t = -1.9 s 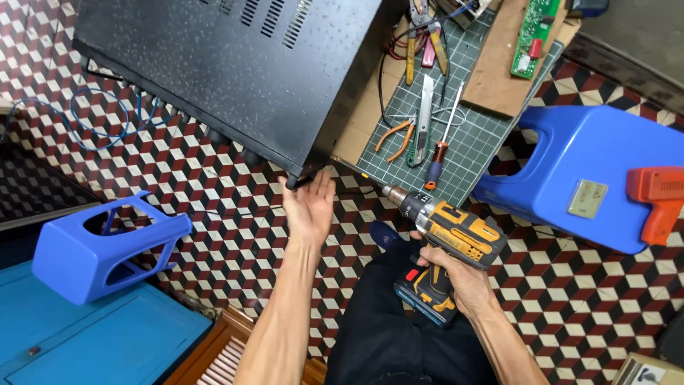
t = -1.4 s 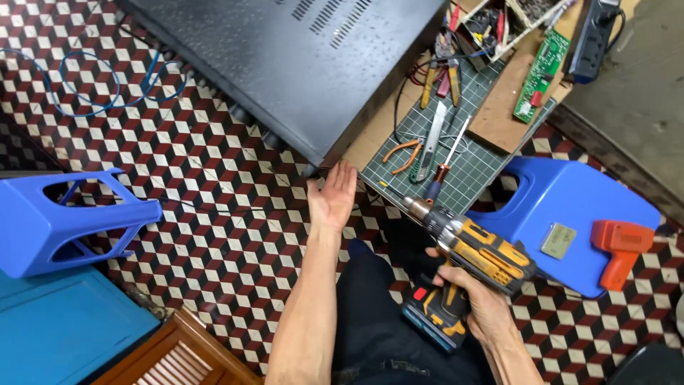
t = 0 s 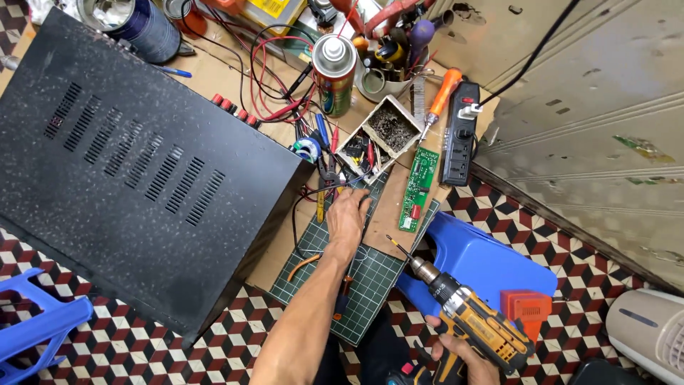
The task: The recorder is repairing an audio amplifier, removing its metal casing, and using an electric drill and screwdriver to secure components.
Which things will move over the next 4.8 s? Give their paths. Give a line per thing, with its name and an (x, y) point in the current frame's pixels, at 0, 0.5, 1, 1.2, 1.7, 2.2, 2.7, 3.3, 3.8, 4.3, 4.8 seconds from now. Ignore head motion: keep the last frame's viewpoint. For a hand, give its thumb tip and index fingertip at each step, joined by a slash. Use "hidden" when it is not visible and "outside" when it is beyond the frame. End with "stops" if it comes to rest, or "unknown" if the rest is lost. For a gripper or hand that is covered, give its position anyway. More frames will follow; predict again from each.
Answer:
yellow and black cordless drill: (476, 326) (469, 345) outside outside outside outside outside outside outside (362, 382) (362, 315)
small dark screw: hidden hidden (272, 340) (247, 373) outside (242, 368) (243, 316) (229, 325) (226, 323) hidden hidden
left hand: (370, 201)/(366, 192) (343, 253)/(346, 243) (255, 343)/(279, 323) (228, 376)/(259, 352) outside (233, 374)/(255, 358) (238, 333)/(253, 312) (210, 321)/(230, 297) (210, 322)/(226, 305) (256, 355)/(273, 331) (288, 355)/(275, 308)
right hand: (446, 337)/(457, 307) (438, 359)/(448, 321) outside outside outside outside outside outside outside outside/(330, 372) (338, 315)/(342, 295)

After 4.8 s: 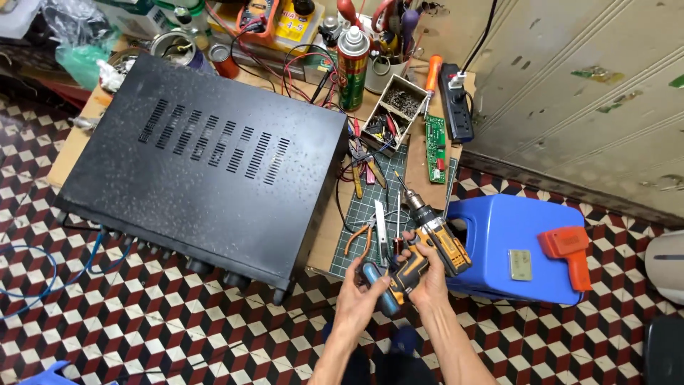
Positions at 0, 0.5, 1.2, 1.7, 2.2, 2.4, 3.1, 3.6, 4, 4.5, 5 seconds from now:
yellow and black cordless drill: (436, 242) (432, 234) (424, 224) stops
left hand: (388, 281)/(358, 261) (376, 257)/(354, 238) (347, 198)/(348, 187) (347, 100)/(338, 110) (351, 107)/(348, 116) (351, 105)/(350, 117) (345, 130)/(343, 139) (347, 135)/(342, 145) (346, 130)/(346, 138) (335, 117)/(340, 125) (330, 114)/(334, 121)
right hand: (417, 244)/(413, 233) (408, 247)/(400, 250) (365, 193)/(358, 199) (345, 156)/(346, 161) (344, 166)/(341, 171) (346, 162)/(341, 168) (338, 158)/(337, 162) (343, 160)/(337, 162) (339, 154)/(334, 159) (333, 146)/(327, 148) (328, 142)/(323, 147)

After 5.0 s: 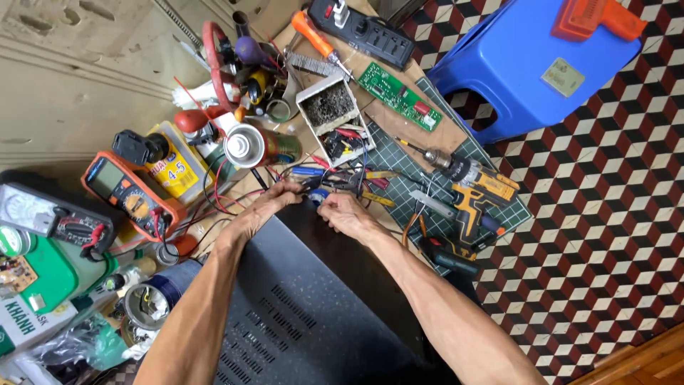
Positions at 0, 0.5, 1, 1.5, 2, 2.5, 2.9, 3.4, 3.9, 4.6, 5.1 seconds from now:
blue-green solder spool: (317, 196) (317, 196) (317, 196) (317, 202) (304, 188) stops
left hand: (298, 196)/(304, 189) (291, 199)/(299, 195) (297, 202)/(299, 202) (292, 213)/(298, 210) (289, 208)/(298, 211) (297, 203)/(301, 209) (300, 203)/(302, 210) (302, 205)/(301, 212) (302, 205)/(301, 212) (311, 205)/(307, 212) (304, 207)/(298, 215)
right hand: (321, 208)/(322, 214) (321, 212)/(320, 213) (323, 219)/(325, 219) (315, 213)/(326, 200) (321, 204)/(318, 190) (317, 225)/(318, 228) (316, 225)/(318, 228) (323, 231)/(323, 231) (317, 226)/(319, 225) (322, 223)/(333, 226) (316, 224)/(328, 238)

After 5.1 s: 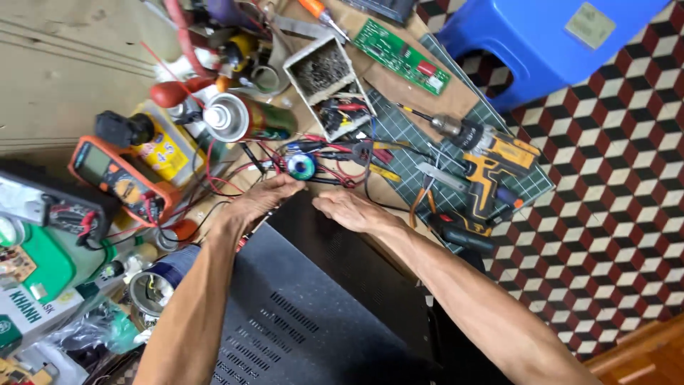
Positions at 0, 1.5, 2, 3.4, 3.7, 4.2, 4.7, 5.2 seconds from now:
yellow and black cordless drill: (496, 151) (496, 151) (503, 155) (438, 187) (440, 183) (437, 182) stops
right hand: (316, 201)/(330, 215) (401, 116)/(400, 109) (492, 185)/(508, 187) (421, 225)/(413, 224) (418, 217)/(410, 214) (417, 216)/(410, 213) (419, 214)/(412, 209) (418, 210)/(412, 203)

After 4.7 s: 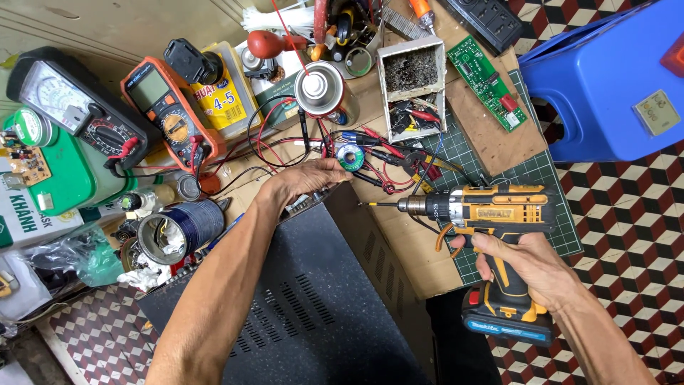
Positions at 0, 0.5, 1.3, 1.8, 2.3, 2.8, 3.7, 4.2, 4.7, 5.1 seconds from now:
yellow and black cordless drill: (494, 211) (491, 207) (487, 166) (464, 172) (493, 179) (498, 171) (496, 169) (489, 160) (476, 130) (475, 129)
right hand: (475, 238)/(463, 230) (475, 235)/(465, 224) (479, 198)/(466, 205) (449, 205)/(456, 211) (477, 214)/(467, 223) (485, 199)/(467, 214) (481, 197)/(466, 212) (480, 193)/(468, 206) (474, 166)/(473, 177) (476, 164)/(473, 178)

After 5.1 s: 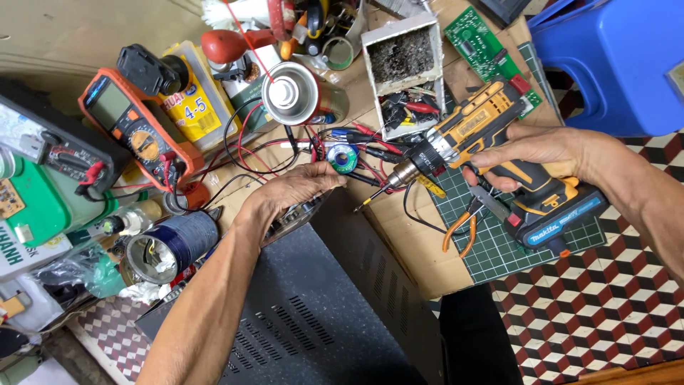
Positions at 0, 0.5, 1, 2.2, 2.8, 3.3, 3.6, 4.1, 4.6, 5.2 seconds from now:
yellow and black cordless drill: (472, 126) (474, 128) (475, 134) (476, 142) (475, 142) (477, 142) (478, 145) (646, 223) (628, 283) outside
left hand: (345, 180)/(336, 189) (344, 182)/(336, 190) (344, 182)/(336, 189) (344, 182)/(337, 187) (344, 181)/(336, 187) (344, 181)/(336, 188) (340, 181)/(336, 188) (309, 175)/(326, 175) (326, 184)/(325, 181) (459, 155)/(454, 143)
right hand: (475, 165)/(473, 179) (467, 172)/(468, 183) (468, 181)/(470, 189) (465, 189)/(473, 193) (464, 189)/(467, 190) (464, 189)/(458, 184) (465, 192)/(457, 187) (595, 257)/(579, 245) (578, 300)/(571, 278) (664, 251)/(644, 221)

